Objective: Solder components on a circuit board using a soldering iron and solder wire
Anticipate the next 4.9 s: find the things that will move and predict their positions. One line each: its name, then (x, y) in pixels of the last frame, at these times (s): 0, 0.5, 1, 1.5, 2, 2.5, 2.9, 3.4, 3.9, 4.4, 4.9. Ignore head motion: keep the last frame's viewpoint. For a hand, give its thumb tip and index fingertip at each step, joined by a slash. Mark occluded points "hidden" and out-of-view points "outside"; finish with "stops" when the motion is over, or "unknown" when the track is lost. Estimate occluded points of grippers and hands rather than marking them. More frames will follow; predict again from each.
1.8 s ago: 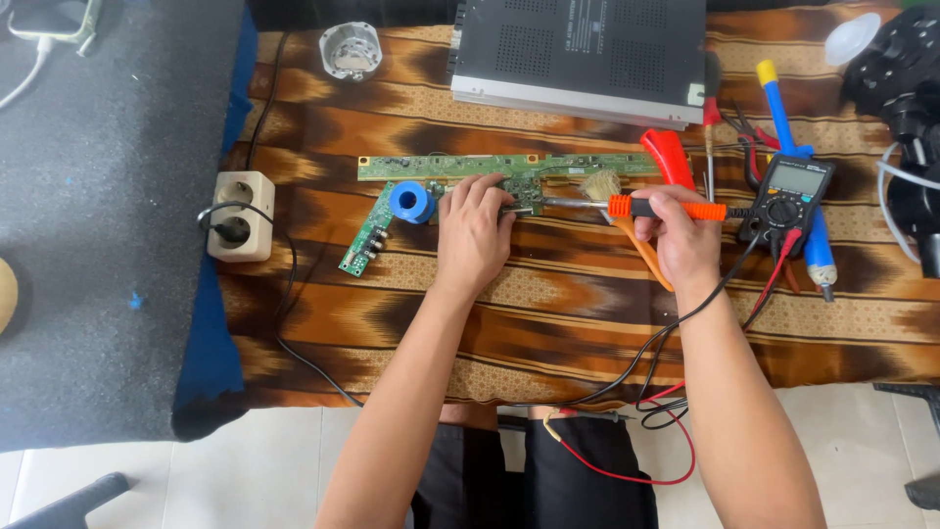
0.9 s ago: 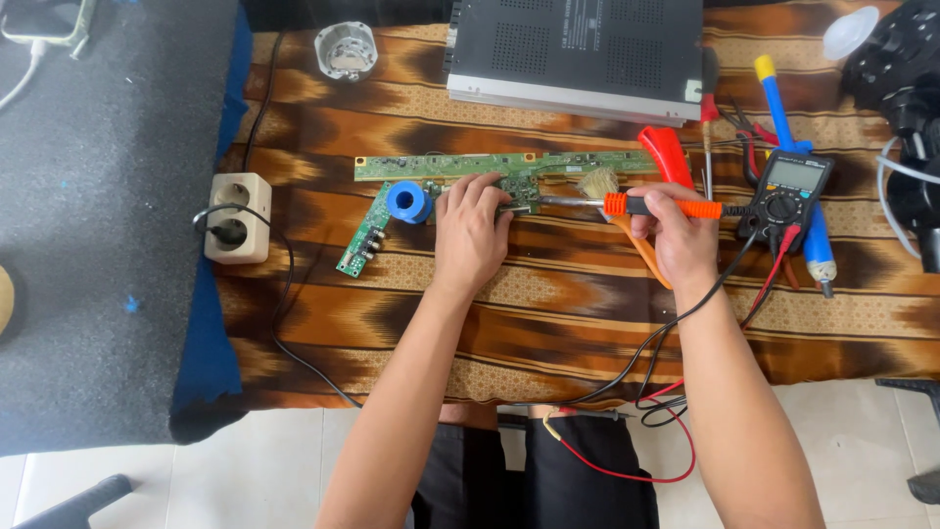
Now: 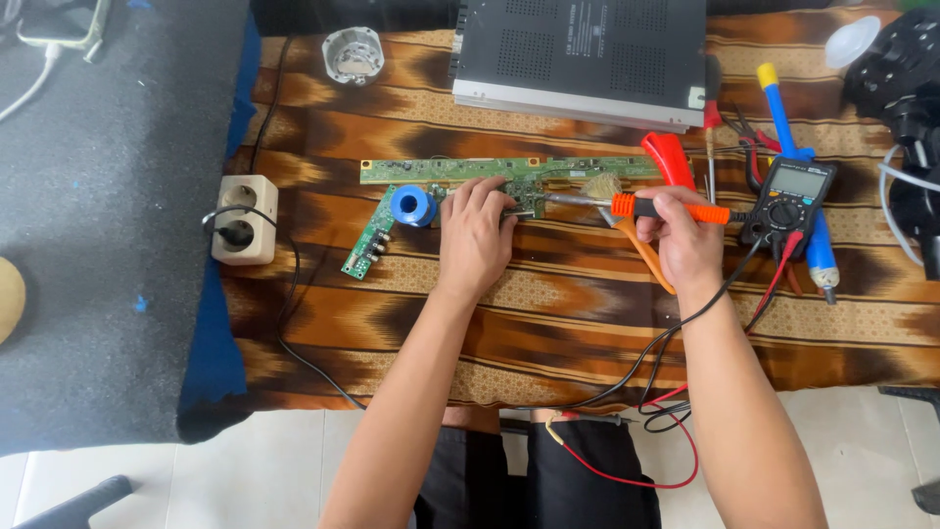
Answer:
orange soldering iron: (645, 207) (585, 149) (359, 91) (365, 120) stops
red utility knife: (673, 166) (673, 166) (673, 166) (673, 166) (724, 130) (631, 158) (621, 202) (597, 211) (614, 211) (605, 215) (612, 211)
left hand: (515, 223)/(509, 209) (510, 211)/(504, 184) (314, 240)/(360, 209) (437, 223)/(449, 219) (515, 226)/(514, 207) (529, 223)/(515, 182) (522, 225)/(511, 187) (522, 230)/(511, 189) (524, 233)/(517, 201) (524, 234)/(520, 207) (526, 236)/(521, 208)
right hand: (658, 199)/(642, 191) (572, 171)/(570, 142) (371, 113)/(344, 88) (620, 167)/(614, 148) (688, 172)/(728, 127) (572, 188)/(583, 158) (556, 196)/(553, 184) (547, 202)/(545, 190) (565, 196)/(560, 188) (563, 200)/(557, 194) (560, 206)/(557, 208)

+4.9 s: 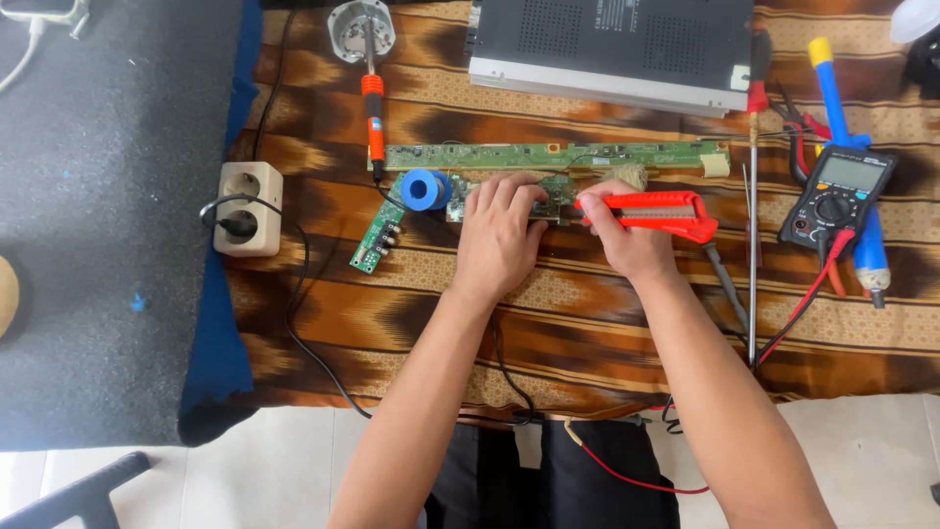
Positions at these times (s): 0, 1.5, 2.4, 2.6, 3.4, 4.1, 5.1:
red utility knife: (649, 213) (652, 221) (645, 224) (645, 226) (641, 214) (636, 217) (630, 228)
right hand: (583, 198)/(579, 200) (577, 197)/(576, 194) (577, 198)/(577, 197) (578, 199)/(576, 197) (577, 197)/(577, 196) (567, 205)/(576, 197) (567, 209)/(576, 197)

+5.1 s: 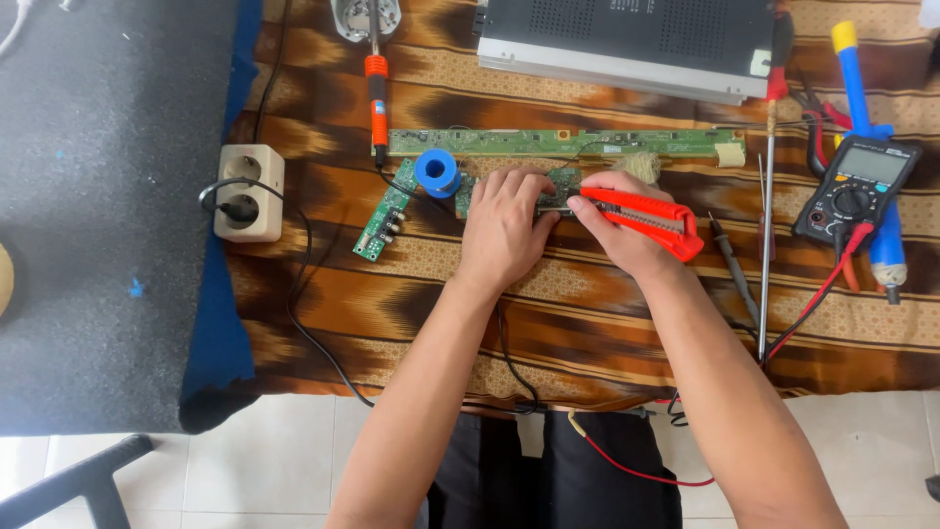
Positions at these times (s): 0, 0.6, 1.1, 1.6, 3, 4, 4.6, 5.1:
orange soldering iron: (376, 87) (376, 87) (376, 87) (376, 87) (683, 149) (631, 180) (690, 184) (717, 193)
red utility knife: (642, 217) (650, 204) (682, 197) (708, 189) stops
blue solder wire spool: (438, 172) (438, 172) (438, 172) (438, 172) (440, 174) (587, 221) (519, 161) (527, 180)
left hand: (556, 222)/(547, 193) (553, 221)/(547, 194) (552, 224)/(544, 191) (492, 187)/(509, 174) (468, 200)/(421, 157) (610, 261)/(580, 220) (547, 172)/(483, 124) (548, 188)/(517, 160)
right hand: (576, 197)/(585, 185) (582, 186)/(593, 173) (618, 173)/(613, 168) (698, 209)/(741, 178) (705, 188)/(696, 157) (629, 208)/(636, 188) (700, 200)/(689, 191) (788, 185)/(727, 179)

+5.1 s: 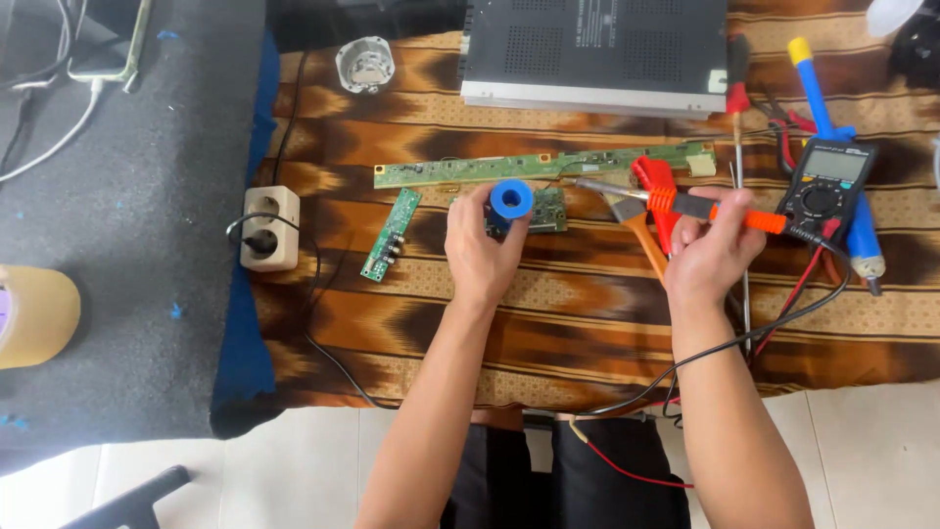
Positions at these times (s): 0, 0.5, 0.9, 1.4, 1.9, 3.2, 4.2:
orange soldering iron: (690, 204) (672, 211) stops
right hand: (747, 192)/(694, 190) (715, 184)/(671, 196) (711, 185)/(668, 198) (710, 185)/(668, 197) (713, 185)/(669, 196) (711, 188)/(668, 199) (720, 191)/(673, 202)

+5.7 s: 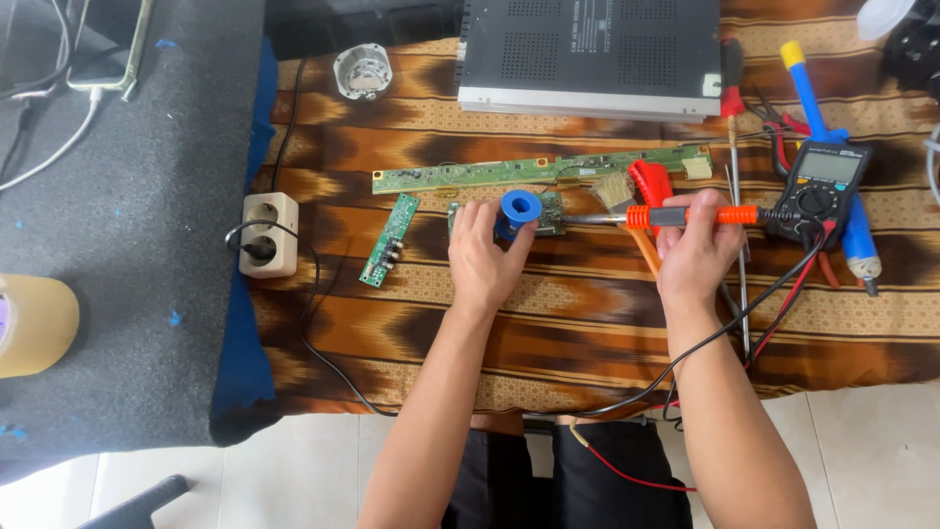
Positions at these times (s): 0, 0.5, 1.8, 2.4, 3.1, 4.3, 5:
orange soldering iron: (667, 216) (669, 218) (666, 218) (665, 219) (662, 221) (692, 196) (667, 212)
blue solder wire spool: (519, 212) (429, 181) (342, 169) stops
left hand: (533, 225)/(506, 207) (448, 183)/(428, 176) (541, 247)/(519, 205) (543, 245)/(517, 207) (542, 246)/(518, 205) stops
right hand: (708, 191)/(667, 204) (705, 192)/(668, 204) (685, 193)/(668, 206) (681, 198)/(672, 209) (674, 201)/(669, 213) (705, 196)/(703, 183) (664, 206)/(658, 202)

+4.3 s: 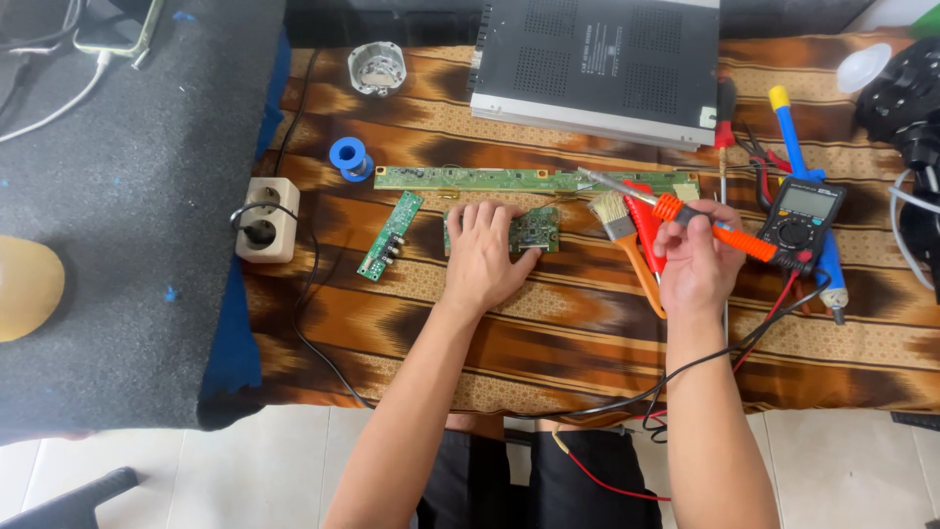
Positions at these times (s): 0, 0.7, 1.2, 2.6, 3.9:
orange soldering iron: (687, 216) (662, 230) stops
right hand: (700, 217)/(698, 205) (660, 224)/(654, 220) (656, 222)/(649, 220) stops

